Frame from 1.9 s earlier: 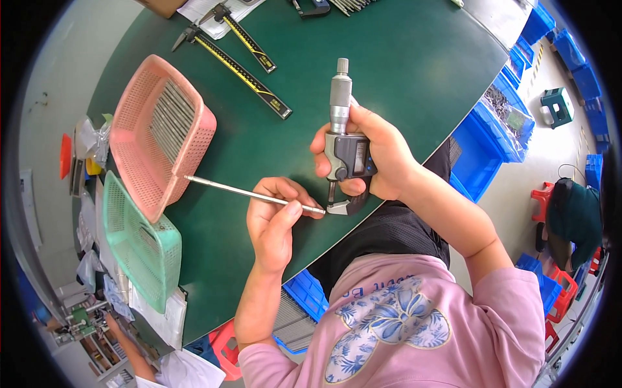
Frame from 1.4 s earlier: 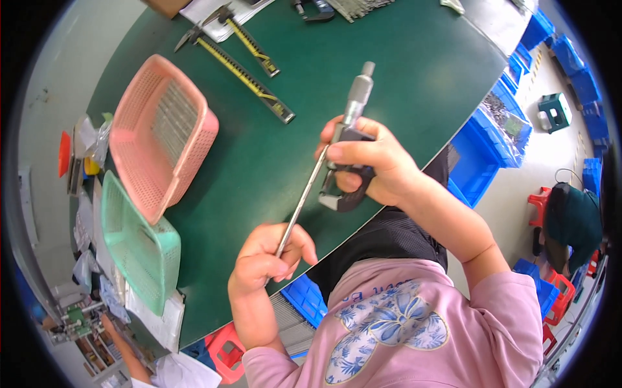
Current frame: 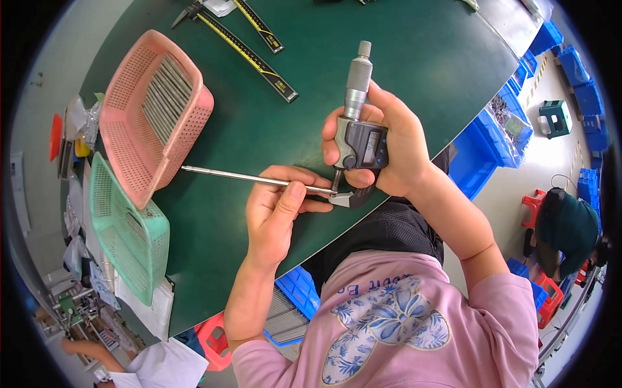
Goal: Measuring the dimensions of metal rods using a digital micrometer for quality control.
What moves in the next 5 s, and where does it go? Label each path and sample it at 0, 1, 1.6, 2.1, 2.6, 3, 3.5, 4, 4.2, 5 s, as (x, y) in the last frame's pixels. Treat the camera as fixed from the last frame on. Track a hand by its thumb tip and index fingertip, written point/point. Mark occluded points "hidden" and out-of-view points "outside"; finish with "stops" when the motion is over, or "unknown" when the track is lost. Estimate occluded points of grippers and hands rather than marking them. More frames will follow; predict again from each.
digital micrometer: (357, 134) (356, 134) (355, 136) (356, 135) (357, 136) (353, 137) (362, 133) (377, 127) (374, 128) (377, 122)
thin metal rod: (259, 179) hidden (260, 182) (260, 183) (259, 184) (259, 187) (266, 185) (124, 227) (126, 241) hidden
right hand: (373, 80)/(329, 130) (375, 76)/(329, 130) (371, 78)/(330, 132) (375, 78)/(328, 135) (374, 79)/(335, 134) (369, 80)/(325, 135) (373, 77)/(336, 134) (386, 78)/(353, 115) (381, 78)/(350, 116) (382, 70)/(355, 101)

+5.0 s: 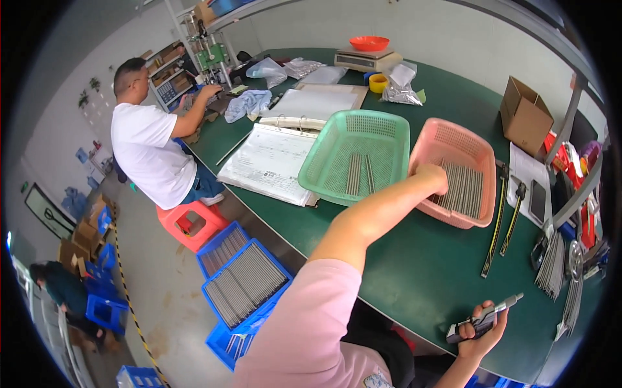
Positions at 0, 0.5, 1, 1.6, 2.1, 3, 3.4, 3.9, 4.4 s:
digital micrometer: (481, 321) (485, 316) (486, 316) (482, 263) (479, 277) (485, 287) (499, 286) (501, 289) (502, 291)
thin metal rod: hidden hidden (490, 177) (457, 233) (459, 261) (472, 294) (484, 282) (491, 268) (497, 274)
left hand: (438, 187)/(435, 184) (440, 178)/(437, 183) (481, 183)/(480, 191) (449, 251)/(437, 262) (464, 268)/(453, 280) (442, 301)/(458, 296) (456, 298)/(460, 290) (480, 276)/(482, 273) (456, 285)/(463, 273)
right hand: (509, 308)/(490, 303) (510, 301)/(492, 298) (512, 302)/(493, 297) (490, 262)/(469, 259) (492, 277)/(464, 279) (503, 286)/(453, 277) (517, 290)/(500, 289) (526, 279)/(513, 273) (515, 279)/(503, 278)

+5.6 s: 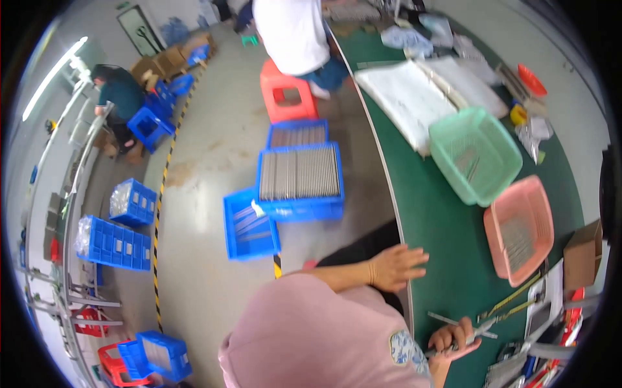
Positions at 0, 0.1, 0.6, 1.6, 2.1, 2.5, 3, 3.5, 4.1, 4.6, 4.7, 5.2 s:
digital micrometer: (462, 341) (460, 343) (466, 348) (481, 336) (453, 338) (448, 347) (450, 349) (447, 351) (446, 351) (445, 349) (445, 339) (451, 359)
thin metal rod: (463, 326) (461, 328) (467, 332) (451, 328) (439, 334) (441, 339) (443, 339) (444, 338) (446, 338) (446, 336) (446, 328) (452, 341)
left hand: (403, 283)/(423, 272) (401, 282)/(423, 273) (314, 220)/(308, 216) (301, 241)/(298, 239) (322, 256)/(318, 255) (321, 251)/(319, 247) (320, 248)/(321, 242) (315, 248)/(313, 242) (293, 243)/(290, 241) (302, 265)/(298, 263) (305, 245)/(303, 239) (427, 333)/(446, 327)
right hand: (482, 339)/(469, 336) (479, 340)/(467, 337) (486, 339)/(474, 339) (483, 355)/(465, 334) (466, 340)/(440, 346) (464, 344)/(439, 346) (467, 344)/(444, 349) (468, 343)/(445, 346) (470, 346)/(448, 345) (469, 341)/(446, 341) (470, 337)/(442, 336) (471, 367)/(455, 343)

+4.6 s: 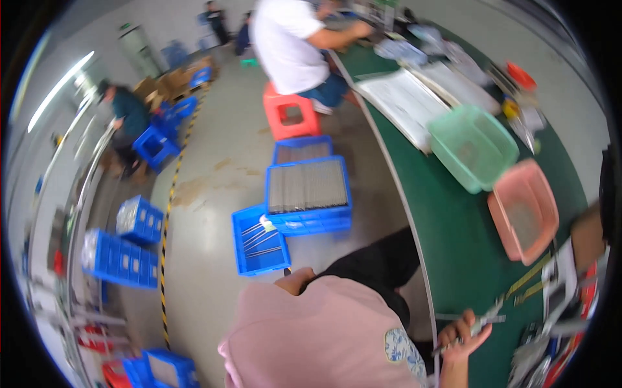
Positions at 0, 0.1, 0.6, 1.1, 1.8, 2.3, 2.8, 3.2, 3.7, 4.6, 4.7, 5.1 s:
digital micrometer: (470, 331) (469, 320) (479, 332) (501, 320) (477, 334) (476, 332) (478, 331) (479, 332) (480, 332) (478, 329) (480, 328) (466, 324)
thin metal rod: (469, 318) (468, 309) (476, 316) (484, 260) (486, 271) (486, 273) (485, 274) (485, 274) (485, 277) (488, 280) stops
left hand: (315, 274)/(311, 273) (318, 253)/(316, 248) (450, 314)/(468, 306) (492, 276)/(489, 279) (484, 295)/(470, 303) (481, 293)/(468, 301) (478, 296)/(465, 302) (478, 297)/(465, 302) (477, 297)/(466, 301) (480, 295)/(470, 298) (484, 292)/(472, 297) (488, 288)/(472, 293)
right hand: (493, 319)/(469, 322) (493, 314)/(465, 317) (502, 337)/(481, 315) (522, 323)/(514, 293) (490, 353)/(484, 325) (489, 344)/(484, 321) (491, 345)/(484, 319) (494, 343)/(484, 319) (495, 344)/(484, 320) (493, 341)/(486, 314) (492, 339)/(482, 314) (455, 311)/(463, 310)

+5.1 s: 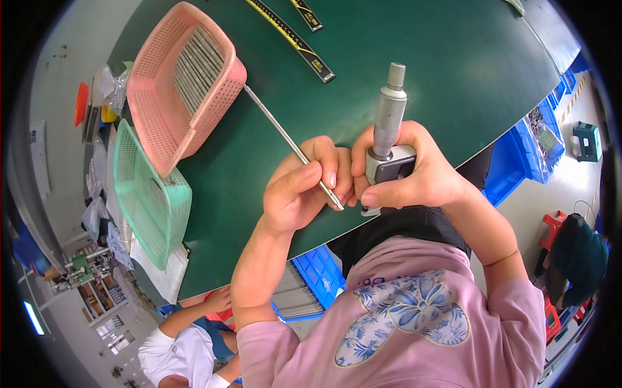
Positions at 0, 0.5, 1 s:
digital micrometer: (387, 155) (383, 141) (360, 70)
thin metal rod: (294, 146) (306, 121) (315, 62)
left hand: (307, 164)/(327, 182) (342, 142)/(359, 154) (351, 69)/(362, 77)
right hand: (365, 200)/(361, 173) (372, 174)/(371, 142) (354, 82)/(357, 87)

